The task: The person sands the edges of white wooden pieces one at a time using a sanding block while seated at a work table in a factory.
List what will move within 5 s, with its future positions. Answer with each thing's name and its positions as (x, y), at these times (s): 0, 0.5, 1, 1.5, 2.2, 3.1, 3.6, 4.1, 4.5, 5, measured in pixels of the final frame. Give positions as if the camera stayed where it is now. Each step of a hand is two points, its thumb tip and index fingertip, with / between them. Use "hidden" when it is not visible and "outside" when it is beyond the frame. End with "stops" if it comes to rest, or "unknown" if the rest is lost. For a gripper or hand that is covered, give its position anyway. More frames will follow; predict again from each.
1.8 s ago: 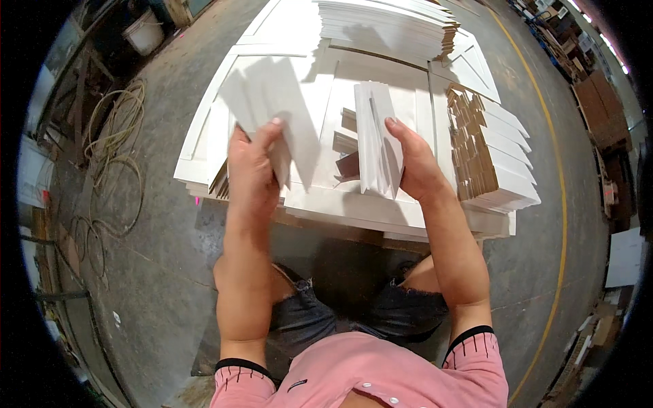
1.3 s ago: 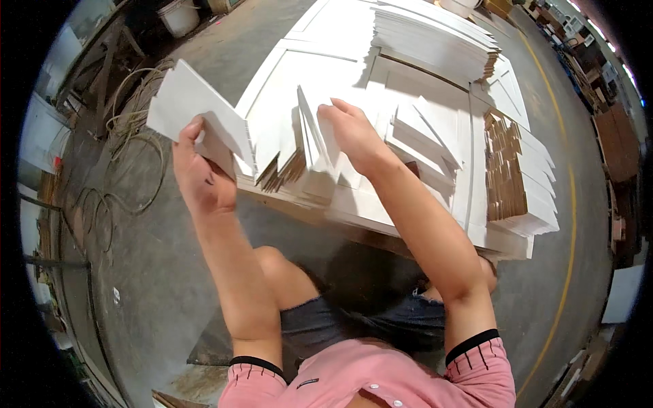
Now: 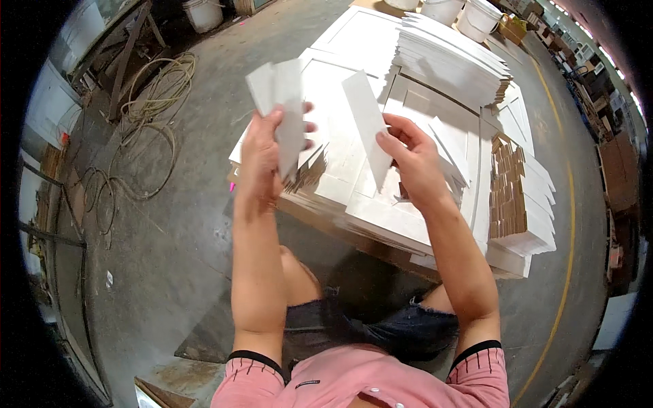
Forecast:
dark red sanding block: (403, 191) (403, 191) (403, 191) (403, 191) (440, 187) (456, 180) (425, 199) (423, 214) (415, 206) (424, 204)
bunch of white wooden pieces: (280, 110) (268, 123) (284, 134) hidden hidden hidden hidden hidden hidden hidden
white wooden piece: (367, 124) (438, 165) (455, 180) (409, 147) (390, 150) (401, 155) (394, 146) (382, 145) (390, 142) (274, 127)
left hand: (282, 109)/(293, 101) (270, 123)/(266, 114) (283, 120)/(276, 111) (419, 157)/(416, 152) (393, 137)/(401, 142) (403, 144)/(409, 144) (395, 142)/(400, 145) (383, 131)/(390, 139) (394, 139)/(399, 140) (273, 117)/(266, 105)
right hand: (381, 135)/(379, 120) (449, 178)/(446, 160) (464, 195)/(464, 175) (428, 179)/(428, 167) (434, 184)/(435, 174) (447, 172)/(453, 183) (413, 197)/(426, 201) (408, 214)/(423, 209) (406, 200)/(416, 202) (419, 203)/(428, 196)

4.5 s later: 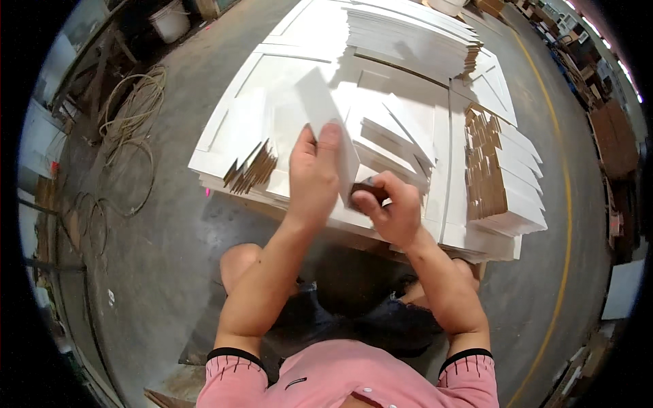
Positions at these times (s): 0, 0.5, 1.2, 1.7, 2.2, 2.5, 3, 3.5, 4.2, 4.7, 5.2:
dark red sanding block: (366, 195) (384, 189) (391, 196) stops
white wooden piece: (329, 128) (224, 129) hidden hidden hidden hidden hidden hidden hidden hidden hidden
bunch of white wooden pieces: hidden (385, 153) (385, 153) (394, 149) (392, 145) (389, 144) (351, 154) (343, 147) (356, 149) (363, 146) (374, 147)
left hand: (330, 124)/(340, 124) (220, 119)/(215, 107) (298, 106)/(295, 90) (362, 138)/(362, 124) (361, 138)/(357, 124) (375, 136)/(370, 129) (346, 130)/(360, 129) (344, 126)/(341, 119) (356, 140)/(351, 128) (354, 138)/(359, 129) (374, 154)/(369, 140)
right hand: (359, 188)/(372, 189) (381, 189)/(393, 180) (396, 190)/(406, 178) (405, 150)/(404, 114) (409, 144)/(407, 113) (399, 149)/(405, 116) (382, 168)/(379, 157) (422, 145)/(425, 137) (385, 153)/(385, 149) (390, 148)/(390, 147) (399, 143)/(398, 137)

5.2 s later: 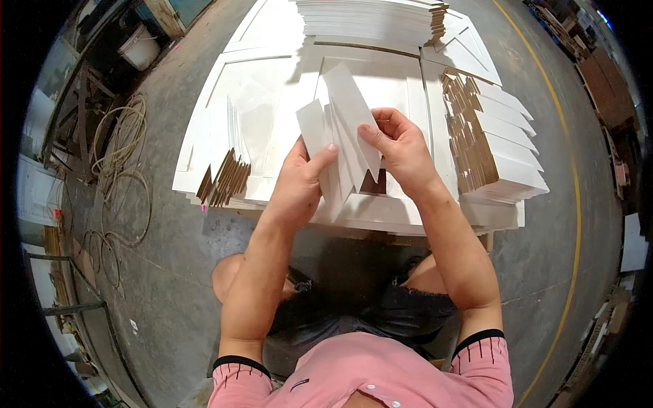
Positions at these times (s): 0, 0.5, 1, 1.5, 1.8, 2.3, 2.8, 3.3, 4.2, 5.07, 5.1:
bunch of white wooden pieces: (340, 135) (335, 132) (329, 132) (331, 141) (333, 141) (327, 146) (312, 150) (295, 140) (194, 145) stops
left hand: (335, 144)/(332, 128) (331, 139)/(329, 130) (328, 137)/(324, 127) (312, 138)/(326, 134) (319, 139)/(324, 141) (302, 126)/(320, 128) (288, 127)/(307, 126) (291, 126)/(295, 120) (190, 159)/(193, 144) (291, 136)/(290, 141) (309, 141)/(306, 152)
right hand: (362, 126)/(363, 119) (365, 123)/(365, 115) (357, 126)/(361, 119) (353, 134)/(353, 129) (354, 133)/(357, 126) (338, 141)/(339, 136) (362, 124)/(362, 117) (331, 161)/(324, 140) (337, 157)/(329, 141) (361, 161)/(356, 136) (360, 162)/(354, 137)

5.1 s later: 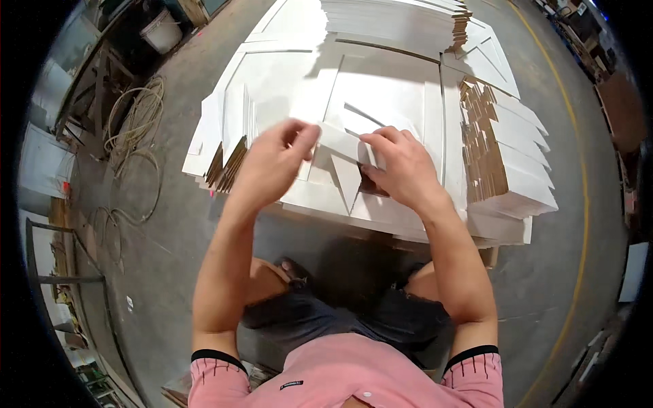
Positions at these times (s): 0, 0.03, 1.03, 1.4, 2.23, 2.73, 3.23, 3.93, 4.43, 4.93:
bunch of white wooden pieces: (347, 155) (347, 153) (319, 145) (302, 140) (321, 132) (328, 124) (337, 123) (292, 123) (308, 133) (323, 135)
left hand: (303, 129)/(302, 135) (320, 136)/(318, 147) (326, 133)/(326, 128) (297, 118)/(324, 133) (331, 119)/(341, 123) (315, 119)/(345, 116) (317, 122)/(334, 117) (295, 120)/(287, 111) (304, 131)/(308, 121) (324, 130)/(327, 116)
right hand: (371, 161)/(368, 136) (370, 162)/(366, 137) (401, 119)/(412, 105) (406, 164)/(411, 148) (350, 169)/(355, 144) (341, 170)/(346, 139) (356, 150)/(352, 143) (389, 137)/(390, 115) (362, 144)/(367, 126) (367, 134)/(365, 122)

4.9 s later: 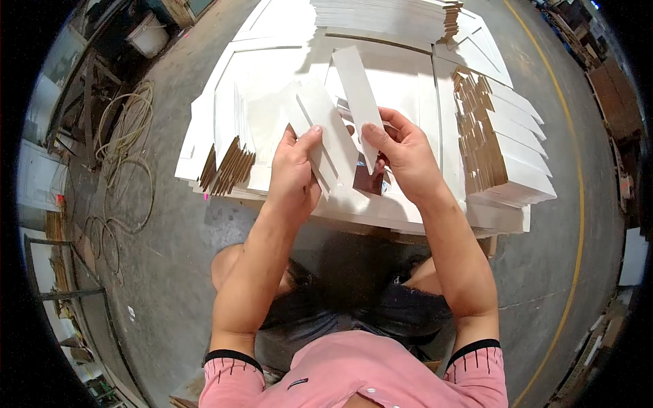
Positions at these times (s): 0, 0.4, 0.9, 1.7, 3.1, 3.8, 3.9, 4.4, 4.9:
bunch of white wooden pieces: (318, 131) (322, 126) (333, 124) (279, 125) (317, 133) (336, 121) (338, 120) (344, 117) (350, 127)
left hand: (320, 126)/(321, 111) (320, 127)/(319, 112) (312, 125)/(330, 113) (280, 100)/(298, 104) (304, 114)/(322, 114) (329, 129)/(337, 121) (330, 128)/(338, 122) (339, 128)/(349, 126) (355, 136)/(360, 137)
right hand: (364, 128)/(361, 116) (351, 139)/(352, 125) (346, 134)/(351, 124) (359, 135)/(363, 135) (337, 171)/(339, 152) (345, 137)/(353, 121) (345, 136)/(351, 120) (351, 129)/(353, 119) (357, 123)/(359, 125)

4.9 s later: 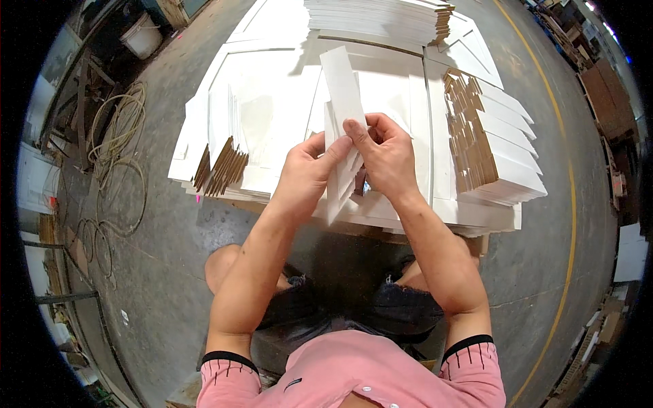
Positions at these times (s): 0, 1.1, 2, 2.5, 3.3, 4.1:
dark red sanding block: (360, 182) (360, 182) (344, 175) (363, 143) (350, 157) (333, 175)
bunch of white wooden pieces: (343, 128) (327, 122) (271, 109) (281, 111) (278, 120) (286, 116)
left hand: (347, 136)/(352, 137) (324, 123)/(327, 120) (253, 105)/(269, 100) (275, 111)/(289, 104) (265, 114)/(288, 108) (272, 114)/(294, 108)
right hand: (349, 123)/(351, 125) (346, 141)/(351, 119) (350, 178)/(358, 163) (364, 135)/(370, 128) (332, 156)/(344, 144) (320, 173)/(334, 157)

